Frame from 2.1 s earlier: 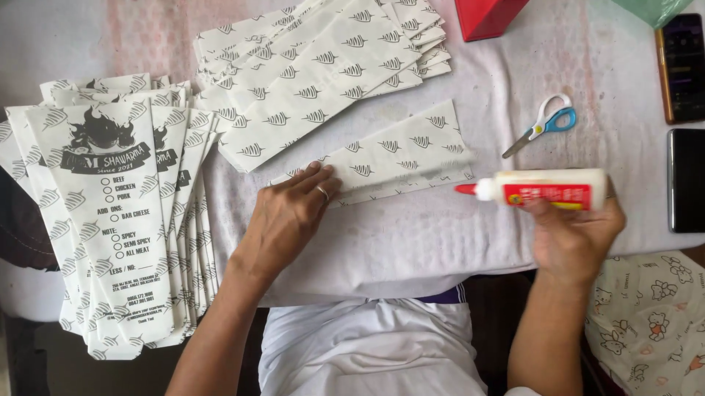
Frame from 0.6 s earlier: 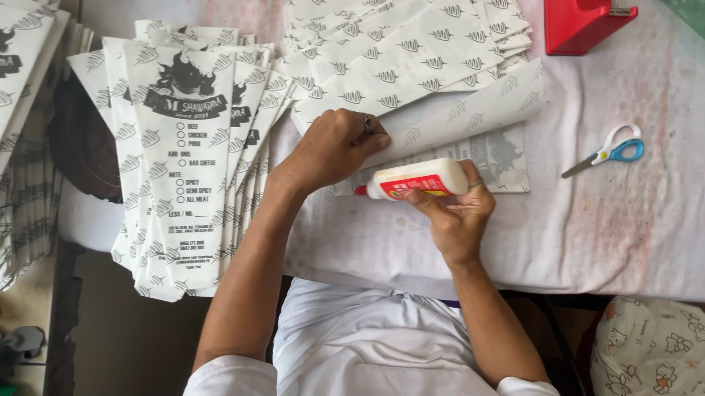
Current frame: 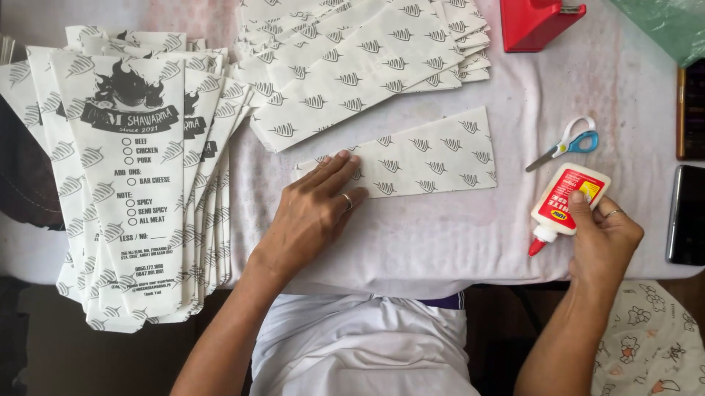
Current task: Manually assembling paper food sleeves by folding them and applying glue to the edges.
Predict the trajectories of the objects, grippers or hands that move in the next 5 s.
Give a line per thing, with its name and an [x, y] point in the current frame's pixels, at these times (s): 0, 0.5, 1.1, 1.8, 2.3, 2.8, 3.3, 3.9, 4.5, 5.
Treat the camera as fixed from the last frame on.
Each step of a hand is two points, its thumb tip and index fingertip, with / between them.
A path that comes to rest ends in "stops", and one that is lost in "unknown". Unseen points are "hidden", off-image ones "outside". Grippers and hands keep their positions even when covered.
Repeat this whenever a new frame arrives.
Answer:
white glue bottle with red cap: [568, 202] [576, 200] [576, 200] [576, 200] [576, 200] [576, 200] [576, 200] [576, 200] [566, 202] [490, 193]
printed paper shawarma sleeve: [402, 162] [401, 162] [400, 162] [410, 161] [392, 163] [397, 161] [404, 217] [389, 125] [364, 61] [364, 61]
printed paper shawarma sleeve: [130, 179] [130, 179] [130, 179] [130, 179] [130, 179] [130, 179] [130, 179] [149, 181] [410, 163] [418, 163]
left hand: [361, 198]/[364, 194] [364, 199]/[365, 199] [346, 221]/[357, 200] [412, 167]/[390, 132] [361, 186]/[366, 148] [373, 189]/[380, 148] [408, 289]/[417, 228] [121, 186]/[60, 171] [370, 198]/[371, 183] [355, 171]/[355, 173]
right hand: [574, 193]/[583, 187] [470, 183]/[463, 185] [465, 184]/[468, 181] [477, 184]/[465, 114] [412, 200]/[417, 132] [414, 250]/[433, 159] [482, 150]/[488, 113] [449, 143]/[427, 133] [546, 208]/[565, 187] [466, 209]/[502, 190]

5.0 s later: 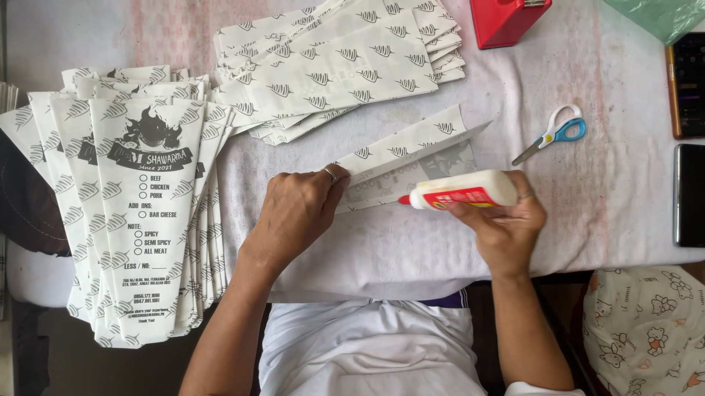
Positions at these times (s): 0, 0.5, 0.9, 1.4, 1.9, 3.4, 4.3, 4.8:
white glue bottle with red cap: [463, 192] [561, 180] [480, 186] [344, 203] [538, 190] stops
printed paper shawarma sleeve: [397, 167] [397, 165] [394, 164] [388, 152] [382, 170] [369, 177] [334, 79] [326, 66]
printed paper shawarma sleeve: [145, 215] [145, 215] [145, 215] [145, 215] [145, 215] [145, 215] [306, 229] [382, 166]
left hand: [335, 181]/[336, 183] [332, 176]/[332, 178] [331, 171]/[330, 172] [328, 166]/[332, 166] [349, 206]/[353, 211] [363, 225]/[267, 185] [251, 245]/[233, 213] [303, 200]/[298, 179]
right hand: [449, 209]/[483, 188] [555, 184]/[600, 171] [472, 191]/[508, 176] [348, 211]/[370, 190] [550, 181]/[569, 165] [415, 204]/[435, 114] [381, 98]/[352, 72] [490, 186]/[463, 161]

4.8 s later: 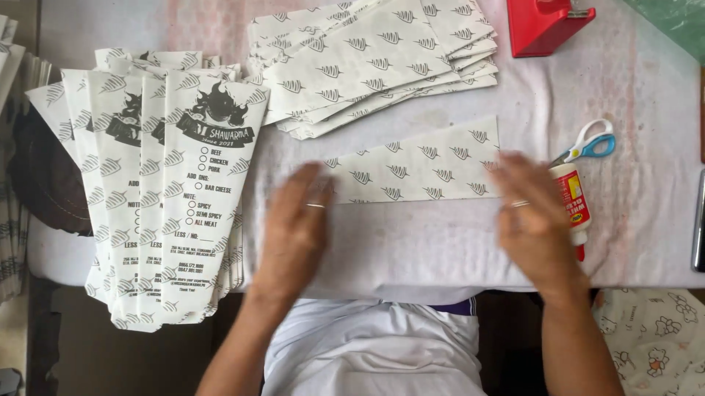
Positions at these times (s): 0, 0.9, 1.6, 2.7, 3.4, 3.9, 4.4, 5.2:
white glue bottle with red cap: [571, 199] [487, 191] [578, 191] [562, 199] [570, 217] stops
printed paper shawarma sleeve: [410, 167] [425, 162] [424, 163] [406, 171] [413, 167] [408, 168] [401, 170] [404, 172]
left hand: [329, 196]/[326, 174] [357, 173]/[360, 173] [361, 170]/[355, 176] [362, 215]/[369, 201] [364, 211]/[370, 208] [361, 227]/[365, 217] [389, 206]/[366, 214] [388, 191]/[363, 157]
right hand: [516, 196]/[492, 169] [479, 198]/[510, 182] [578, 191]/[605, 198] [577, 192]/[615, 173] [477, 188]/[470, 189] [458, 210]/[455, 191] [477, 190]/[466, 170] [477, 194]/[463, 120]

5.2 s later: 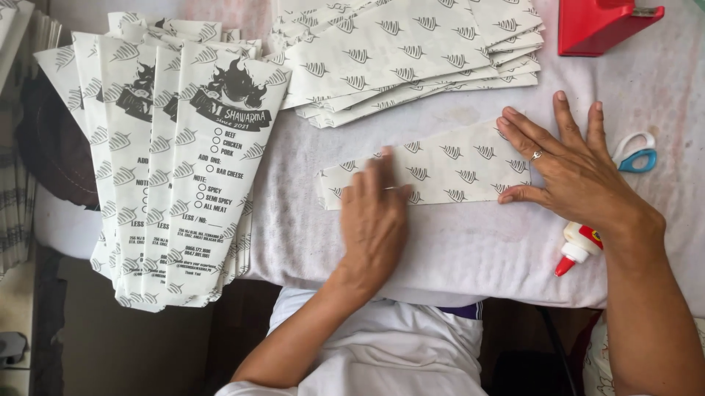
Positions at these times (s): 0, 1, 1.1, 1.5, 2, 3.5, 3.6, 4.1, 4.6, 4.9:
white glue bottle with red cap: [584, 236] [584, 236] [584, 236] [584, 236] [584, 236] [551, 209] [529, 206] [640, 203] [505, 202] [405, 214]
printed paper shawarma sleeve: [430, 171] [438, 167] [438, 167] [434, 199] [397, 56] [423, 52] stops
printed paper shawarma sleeve: [215, 171] [215, 171] [215, 171] [215, 171] [213, 163] [456, 162] [455, 165] [452, 166] [442, 162] [444, 155]
left hand: [408, 188]/[386, 149] [412, 200]/[418, 147] [411, 201]/[420, 147] [447, 295]/[445, 214] [188, 166]/[140, 145] [392, 188]/[396, 185] [389, 180]/[390, 182] [386, 170]/[377, 178] [382, 161]/[380, 172] [382, 159]/[375, 167]
right hand: [504, 200]/[499, 120] [500, 190]/[498, 140] [450, 244]/[451, 187] [527, 190]/[554, 138] [441, 95]/[409, 76] [535, 217]/[579, 196] [512, 211]/[552, 191] [634, 200]/[678, 201] [506, 202]/[539, 187] [408, 213]/[437, 191]

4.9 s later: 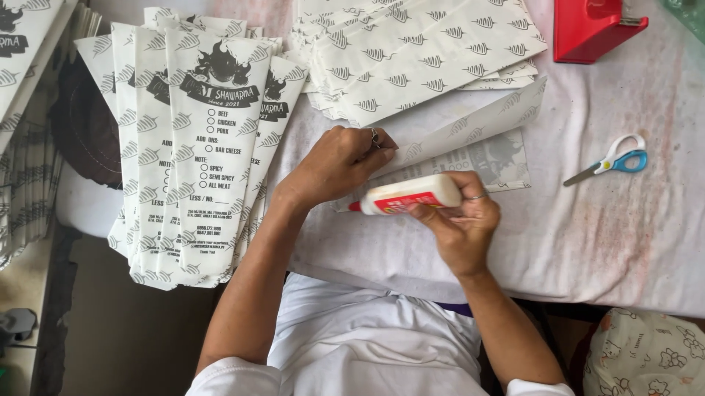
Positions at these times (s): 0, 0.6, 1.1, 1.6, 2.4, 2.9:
white glue bottle with red cap: [410, 197] [587, 219] [597, 217] [597, 217] [597, 217] [591, 220]
printed paper shawarma sleeve: [446, 148] [436, 164] [447, 163] [436, 163] [448, 64] [430, 40]
printed paper shawarma sleeve: [209, 152] [209, 152] [209, 152] [209, 152] [283, 165] [461, 164]
left hand: [388, 151]/[381, 159] [400, 220]/[412, 188] [385, 231]/[408, 194] [455, 248]/[426, 168] [245, 178]/[223, 148] [392, 196]/[399, 178]
right hand: [411, 203]/[439, 183] [594, 208]/[626, 191] [466, 242]/[490, 174] [422, 230]/[428, 155] [480, 95]/[456, 81] [592, 218]/[627, 190]

